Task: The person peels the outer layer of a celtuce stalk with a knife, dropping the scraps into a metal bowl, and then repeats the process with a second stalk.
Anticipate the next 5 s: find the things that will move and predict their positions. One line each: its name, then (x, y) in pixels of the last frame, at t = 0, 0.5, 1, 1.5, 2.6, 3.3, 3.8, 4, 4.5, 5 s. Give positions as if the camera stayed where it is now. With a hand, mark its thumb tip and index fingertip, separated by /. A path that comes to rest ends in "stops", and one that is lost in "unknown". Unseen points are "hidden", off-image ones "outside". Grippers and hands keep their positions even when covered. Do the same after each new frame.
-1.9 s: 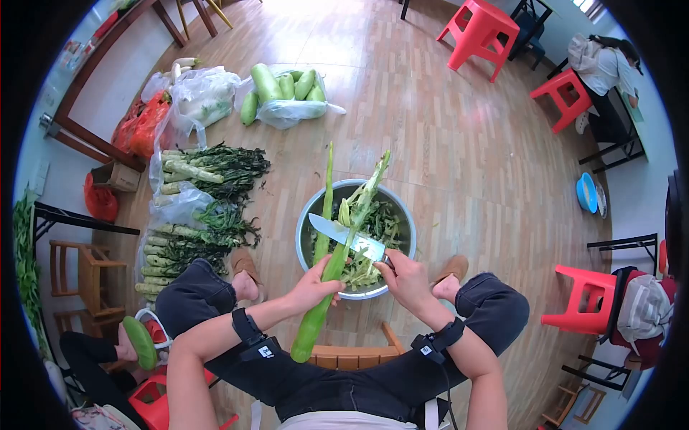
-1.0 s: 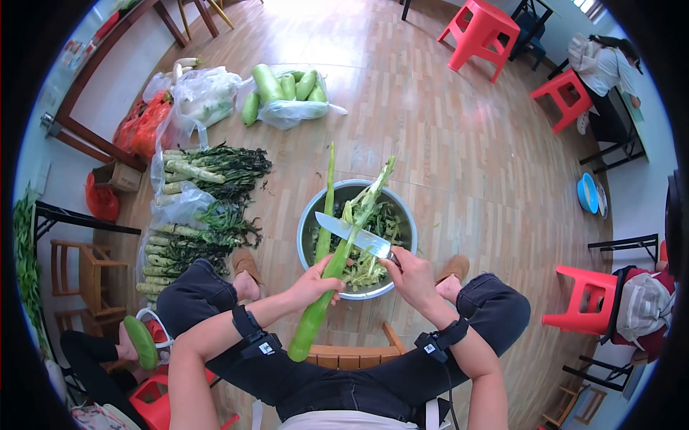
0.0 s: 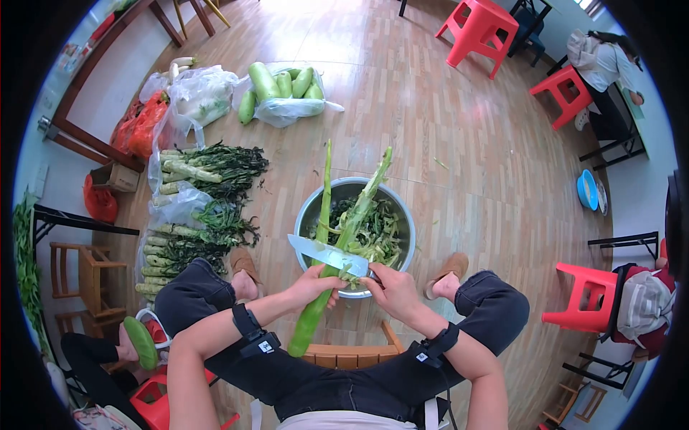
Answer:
green celtuce stalk: (340, 252) (342, 258) (341, 247) (338, 254) (330, 260) (334, 245) (342, 245) (345, 250) (342, 255) (326, 256)
kitchen knife: (338, 259) (387, 212) (330, 270) (334, 259) (345, 244) (330, 267) (331, 264) (335, 256) (343, 243) (346, 249)
left hand: (344, 284)/(344, 281) (340, 295)/(338, 290) (340, 283)/(341, 283) (340, 285)/(340, 282) (334, 287)/(334, 283) (336, 281)/(338, 278) (326, 247)/(348, 274) (328, 249)/(345, 281) (326, 252)/(341, 287) (322, 250)/(336, 275)
right hand: (363, 281)/(369, 269) (396, 244)/(404, 236) (356, 290)/(360, 278) (359, 283)/(366, 268) (366, 266)/(375, 254) (354, 287)/(360, 273) (358, 285)/(363, 271) (361, 279)/(367, 265) (369, 268)/(376, 254) (369, 271)/(376, 260)

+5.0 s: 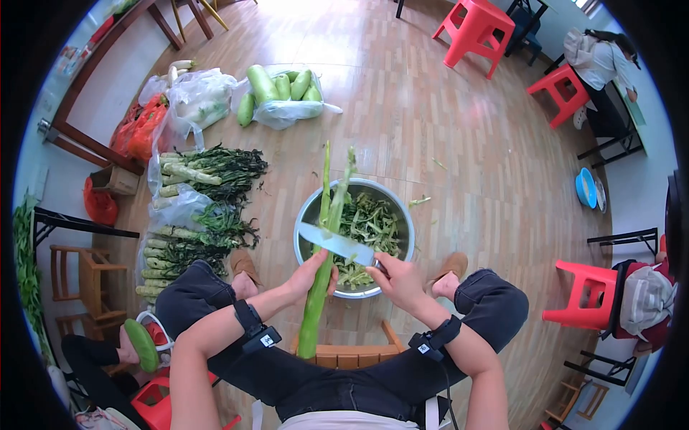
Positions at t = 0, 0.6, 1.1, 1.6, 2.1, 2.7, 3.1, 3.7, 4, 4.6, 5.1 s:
green celtuce stalk: (326, 255) (346, 241) (347, 243) (345, 247) (343, 250) (340, 253) (328, 256) (340, 252) (340, 253) (341, 260) (346, 243)
kitchen knife: (346, 247) (328, 267) (341, 246) (346, 243) (356, 233) (367, 221) (350, 248) (343, 249) (327, 275) (341, 251) (350, 229)
left hand: (322, 249)/(336, 274) (331, 239)/(351, 259) (335, 247)/(351, 265) (329, 246)/(347, 269) (329, 250)/(343, 271) (330, 253)/(340, 272) (318, 245)/(338, 271) (330, 246)/(349, 271) (333, 241)/(352, 265) (338, 251)/(345, 260) (363, 276)/(358, 272)
right hand: (369, 269)/(376, 259) (354, 287)/(361, 273) (366, 271)/(373, 257) (369, 266)/(378, 253) unknown

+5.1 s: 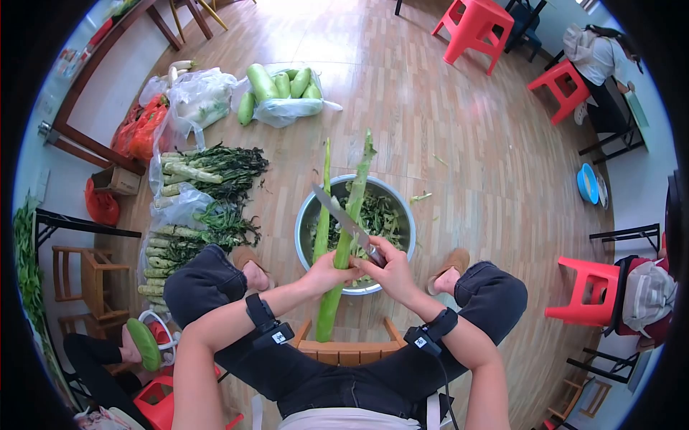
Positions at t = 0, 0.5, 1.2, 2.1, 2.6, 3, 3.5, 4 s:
green celtuce stalk: (346, 239) (352, 248) (334, 252) (369, 244) (348, 265) (348, 266) (355, 272) (363, 277)
kitchen knife: (350, 225) (362, 210) (398, 196) (368, 259) (346, 271) (339, 267) (343, 256) (376, 229)
left hand: (363, 271)/(358, 267) (369, 275)/(360, 273) (353, 251)/(351, 259) (367, 275)/(367, 261) (351, 292)/(347, 271) (352, 295)/(349, 273) (358, 300)/(355, 278) (362, 307)/(361, 285)
right hand: (357, 261)/(362, 247) (370, 243)/(372, 247) (387, 233)/(388, 234) (389, 280)/(394, 274) (364, 292)/(373, 286) (359, 286)/(370, 265) (363, 282)/(364, 257) (391, 258)/(395, 235)

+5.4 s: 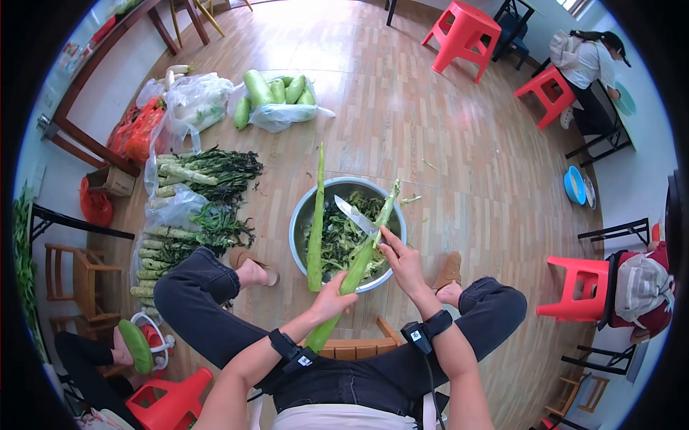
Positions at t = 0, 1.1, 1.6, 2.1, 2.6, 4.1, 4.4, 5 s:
green celtuce stalk: (357, 269) (340, 258) (346, 257) (349, 260) (348, 261) (350, 267) (356, 268) (343, 261)
kitchen knife: (363, 223) (331, 256) (341, 244) (345, 239) (350, 227) (357, 228) (386, 208) (340, 245)
left hand: (356, 298)/(353, 273) (347, 275)/(345, 275) (354, 279)/(349, 276) (354, 285)/(351, 283) (353, 286)/(350, 283) (355, 291)/(352, 284) (356, 296)/(353, 288) (349, 282)/(349, 276)
right hand: (381, 247)/(383, 227) (357, 274)/(359, 252) (361, 269)/(368, 240) (363, 264)/(367, 240) (370, 253)/(374, 230) (376, 254)/(380, 233) (399, 237)/(403, 219) (362, 268)/(365, 246)

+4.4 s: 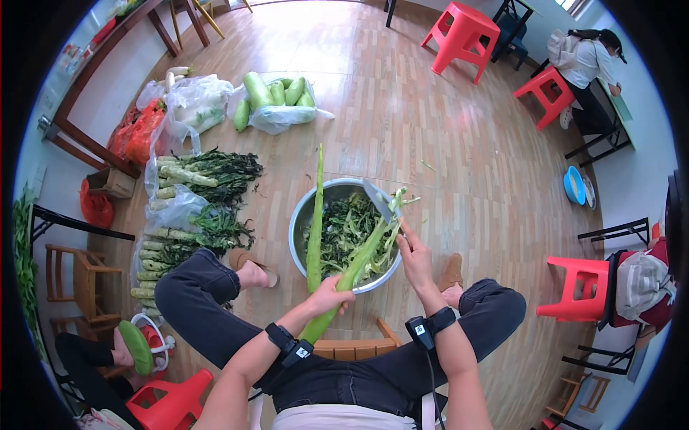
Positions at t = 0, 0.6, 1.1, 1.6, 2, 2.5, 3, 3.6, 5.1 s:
green celtuce stalk: (354, 269) (342, 262) (344, 261) (348, 261) (344, 258) stops
kitchen knife: (384, 209) (339, 246) (347, 232) (358, 218) (359, 223) (330, 255) (337, 246) stops
left hand: (354, 297)/(352, 289) (348, 283)/(348, 277) (350, 287)/(348, 278) (351, 291)/(349, 283) (352, 286)/(350, 281) (345, 280)/(345, 278) (350, 286)/(345, 283) (348, 289)/(344, 285) (330, 252)/(340, 289)
right hand: (398, 238)/(401, 220) (361, 269)/(363, 247) (370, 257)/(374, 235) (379, 244)/(384, 224) (380, 249)/(384, 229) (353, 276)/(354, 251) (360, 268)/(363, 243) (365, 265)/(368, 238) (367, 266)/(370, 240)

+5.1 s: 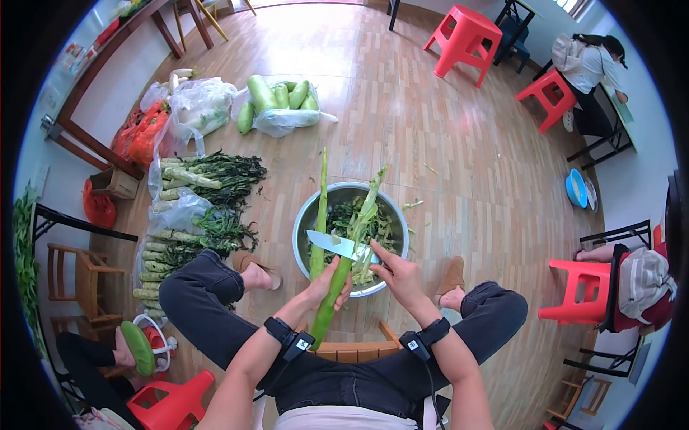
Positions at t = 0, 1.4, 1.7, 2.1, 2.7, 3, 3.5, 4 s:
green celtuce stalk: (346, 260) (344, 258) (348, 258) (348, 258) (348, 260) (353, 263) (362, 272) (345, 265)
kitchen knife: (344, 247) (372, 224) (352, 242) (338, 255) (349, 242) (365, 229) (412, 199) (345, 258)
left hand: (334, 255)/(344, 291) (332, 257)/(341, 288) (336, 253)/(347, 283) (335, 256)/(345, 281) (336, 258)/(345, 286) (341, 264)/(347, 290) (345, 277)/(348, 302) (334, 263)/(344, 285)
right hand: (370, 269)/(374, 243) (395, 250)/(400, 228) (372, 265)/(377, 240) (363, 275)/(364, 250) (371, 264)/(375, 239) (386, 254)/(391, 231) (421, 232)/(428, 215) (365, 277)/(367, 255)

